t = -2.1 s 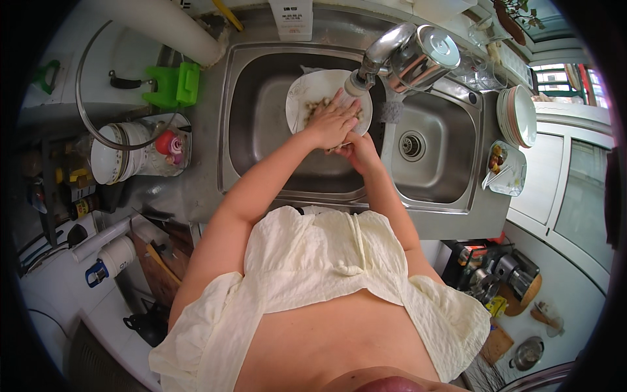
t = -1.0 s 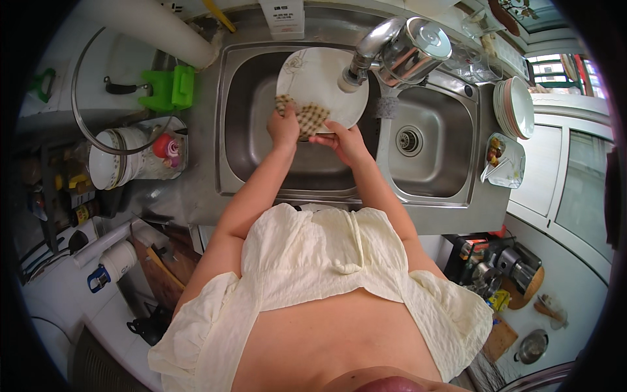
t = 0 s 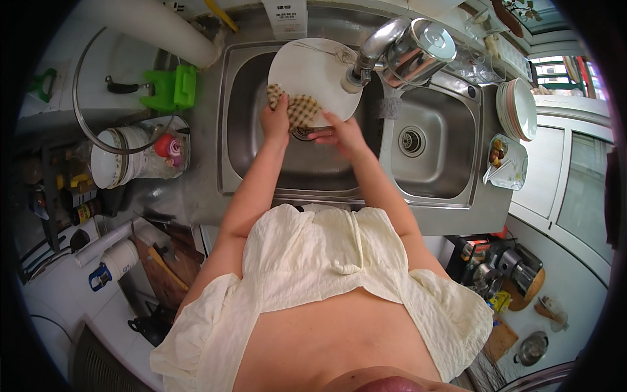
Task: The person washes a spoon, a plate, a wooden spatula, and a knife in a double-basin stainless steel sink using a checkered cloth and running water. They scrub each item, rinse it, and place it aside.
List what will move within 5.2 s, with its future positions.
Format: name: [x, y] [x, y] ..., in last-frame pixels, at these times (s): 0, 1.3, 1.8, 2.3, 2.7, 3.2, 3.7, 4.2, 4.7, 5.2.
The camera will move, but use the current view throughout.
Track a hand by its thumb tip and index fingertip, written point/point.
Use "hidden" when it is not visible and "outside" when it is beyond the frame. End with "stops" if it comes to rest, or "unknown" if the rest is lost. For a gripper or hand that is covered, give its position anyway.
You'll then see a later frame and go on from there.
white plate: [315, 83] [318, 108] [322, 113] [318, 107] [315, 103] [314, 101] [315, 101] [320, 106] [315, 108] [314, 109]
checkered cloth: [298, 108] [322, 108] [320, 116] [298, 106] [330, 82] [348, 113] [344, 101] [331, 84] [317, 82] [310, 85]
left hand: [284, 97]/[286, 96] [354, 101]/[349, 79] [295, 121]/[299, 114] [293, 130]/[294, 109] [296, 128]/[294, 107] [298, 125]/[293, 110] [305, 135]/[321, 119] [323, 117]/[325, 110] [314, 103]/[317, 98] [309, 100]/[313, 98]
right hand: [327, 114]/[320, 113] [336, 141]/[325, 127] [349, 133]/[342, 120] [300, 123]/[298, 98] [331, 94]/[345, 77] [346, 110]/[355, 106] [354, 93]/[356, 88] [334, 94]/[331, 84] [321, 93]/[325, 78] [321, 91]/[327, 75]

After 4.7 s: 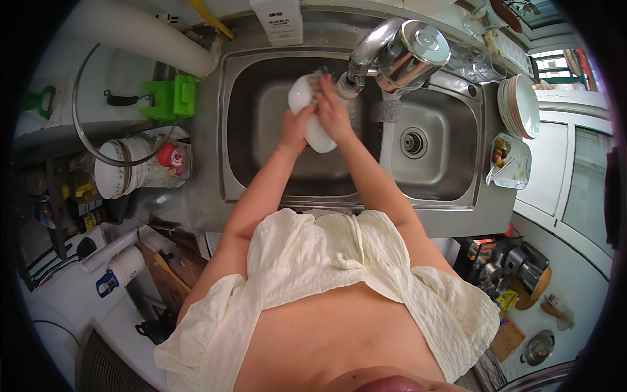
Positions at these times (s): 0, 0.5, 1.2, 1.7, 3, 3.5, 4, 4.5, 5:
white plate: [315, 113] [314, 114] [313, 106] [298, 117] [275, 114] [312, 105] [324, 105] [306, 127] [304, 150]
checkered cloth: [316, 86] [309, 89] [298, 95] [331, 97] [334, 106] [369, 122] [402, 104] [365, 126] [347, 135]
left hand: [314, 108]/[316, 102] [308, 105]/[312, 102] [286, 93]/[305, 95] [274, 105]/[290, 105] [250, 105]/[265, 103] [286, 91]/[298, 91] [296, 91]/[309, 89] [268, 118]/[285, 112] [292, 138]/[302, 145]
right hand: [320, 98]/[324, 82] [320, 96]/[326, 79] [303, 114]/[305, 104] [331, 82]/[334, 79] [342, 82]/[335, 80] [383, 88]/[380, 108] [415, 78]/[416, 96] [376, 109]/[369, 113] [302, 131]/[292, 115]

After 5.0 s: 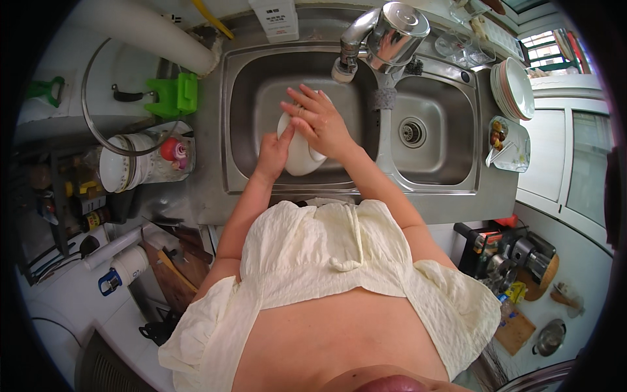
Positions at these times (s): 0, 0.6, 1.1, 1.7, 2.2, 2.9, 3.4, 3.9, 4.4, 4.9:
white plate: [303, 137] [291, 111] [296, 125] [295, 123] [281, 113] [291, 134] [301, 128] [295, 124] [298, 127] [368, 146]
checkered cloth: [344, 126] [322, 138] [319, 118] [315, 91] [302, 107] [330, 138] [286, 147] [309, 110] [336, 140] [387, 197]
left hand: [291, 126]/[301, 133] [270, 126]/[286, 123] [279, 123]/[289, 116] [275, 119]/[290, 116] [247, 116]/[266, 104] [260, 127]/[285, 120] [264, 119]/[285, 115] [262, 118]/[281, 109] [252, 126]/[271, 116] [315, 121]/[338, 123]
right hand: [299, 117]/[290, 103] [324, 113]/[310, 112] [321, 94]/[319, 87] [318, 93]/[317, 86] [309, 119]/[307, 105] [321, 126]/[330, 132] [296, 169]/[280, 148] [302, 127]/[301, 105] [340, 146]/[340, 141] [384, 176]/[377, 180]

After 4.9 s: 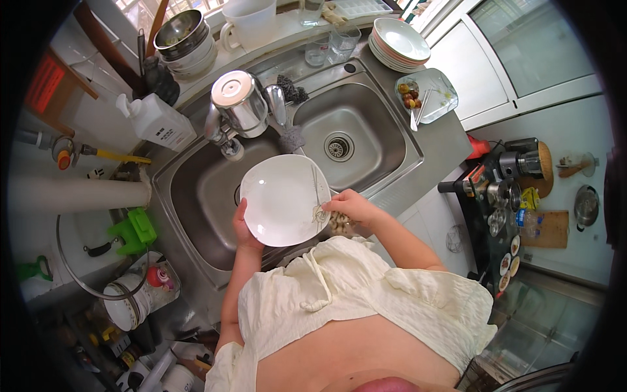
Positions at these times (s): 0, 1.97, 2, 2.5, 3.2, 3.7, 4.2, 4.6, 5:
white plate: [285, 200] [399, 40] stops
checkered cloth: [339, 221] [337, 153] [332, 163] [272, 215] [234, 283] [243, 279] [252, 271] [282, 226] [297, 116]
wooden spatula: [216, 371] [216, 371] [216, 371] [216, 371] [215, 361] [213, 365] [204, 333] [212, 285] [238, 209]
left hand: [243, 200]/[264, 189] [223, 249]/[225, 244] [221, 257]/[222, 252] [215, 356]/[211, 358] [234, 368]/[227, 373] [218, 371]/[214, 367] [211, 348]/[211, 341] [215, 302]/[218, 293] [235, 223]/[242, 215]
right hand: [324, 207]/[323, 213] [328, 137]/[329, 143] [323, 144]/[324, 151] [255, 206]/[261, 209] [218, 279]/[227, 278] [228, 273]/[236, 271] [239, 263]/[247, 262] [274, 212]/[280, 212] [291, 107]/[297, 84]

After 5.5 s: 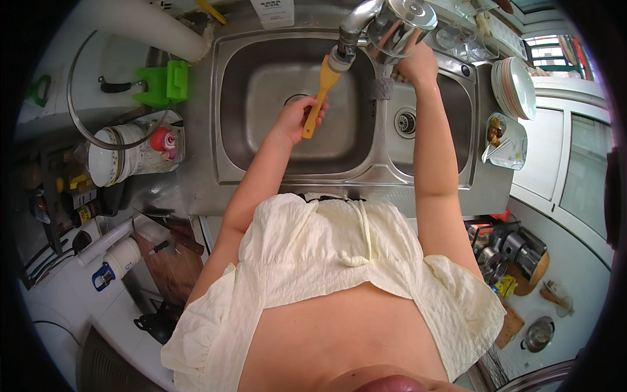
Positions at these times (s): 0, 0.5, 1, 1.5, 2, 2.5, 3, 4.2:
checkered cloth: [399, 73] [399, 74] [351, 77] [333, 80] [317, 83] hidden hidden [313, 87]
wooden spatula: [319, 95] [324, 99] [322, 100] [307, 127] [312, 103] [317, 97] [316, 100] [309, 106]
left hand: [315, 101]/[325, 100] [318, 103]/[328, 102] [320, 105]/[325, 107] [311, 103]/[316, 108] [312, 108]/[316, 116] [315, 108]/[318, 118] [311, 114]/[314, 125] [313, 109]/[315, 114]
right hand: [398, 44]/[401, 45] [404, 48]/[415, 33] [340, 73]/[353, 64] [314, 72]/[314, 65] [315, 81]/[318, 75] [322, 74]/[323, 67] [323, 70]/[335, 66] [316, 80]/[316, 70]

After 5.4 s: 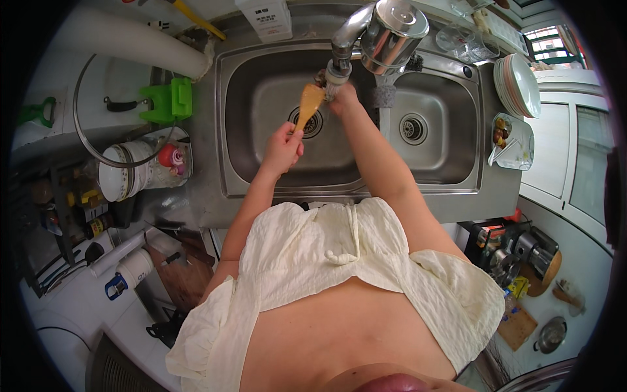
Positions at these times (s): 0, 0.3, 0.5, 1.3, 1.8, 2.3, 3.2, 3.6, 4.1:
checkered cloth: [324, 83] [323, 99] [331, 97] hidden hidden hidden [315, 95] [325, 91] hidden
wooden spatula: [305, 113] [288, 119] [301, 117] [317, 114] [313, 116] [315, 113] [310, 121] [295, 118] [279, 117]
left hand: [301, 131]/[300, 137] [289, 130]/[288, 136] [300, 127]/[300, 133] [318, 117]/[320, 125] [316, 120]/[318, 127] [314, 125]/[315, 132] [312, 126]/[313, 135] [293, 132]/[296, 139] [280, 128]/[283, 134]
right hand: [327, 73]/[323, 70] [322, 81]/[319, 81] [348, 69]/[341, 70] [321, 92]/[319, 82] [318, 92]/[316, 85] [319, 87]/[319, 82] [313, 93]/[315, 86] [323, 74]/[320, 73] [341, 102]/[343, 115]

